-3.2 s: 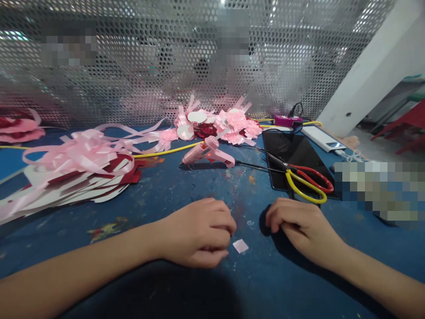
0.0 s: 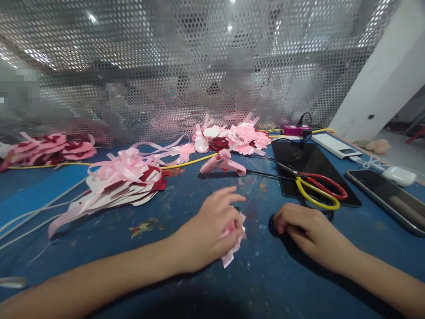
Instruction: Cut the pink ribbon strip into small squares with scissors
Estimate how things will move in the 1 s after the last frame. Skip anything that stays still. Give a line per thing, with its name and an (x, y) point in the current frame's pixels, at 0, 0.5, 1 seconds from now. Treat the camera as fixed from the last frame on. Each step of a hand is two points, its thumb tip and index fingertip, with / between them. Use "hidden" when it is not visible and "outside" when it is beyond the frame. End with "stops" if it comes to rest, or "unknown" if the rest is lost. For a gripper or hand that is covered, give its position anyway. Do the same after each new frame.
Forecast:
pile of small pink ribbon squares: (232, 237) (227, 235) (217, 233)
left hand: (238, 232)/(238, 238) (220, 251)/(241, 229) (210, 216)/(218, 224)

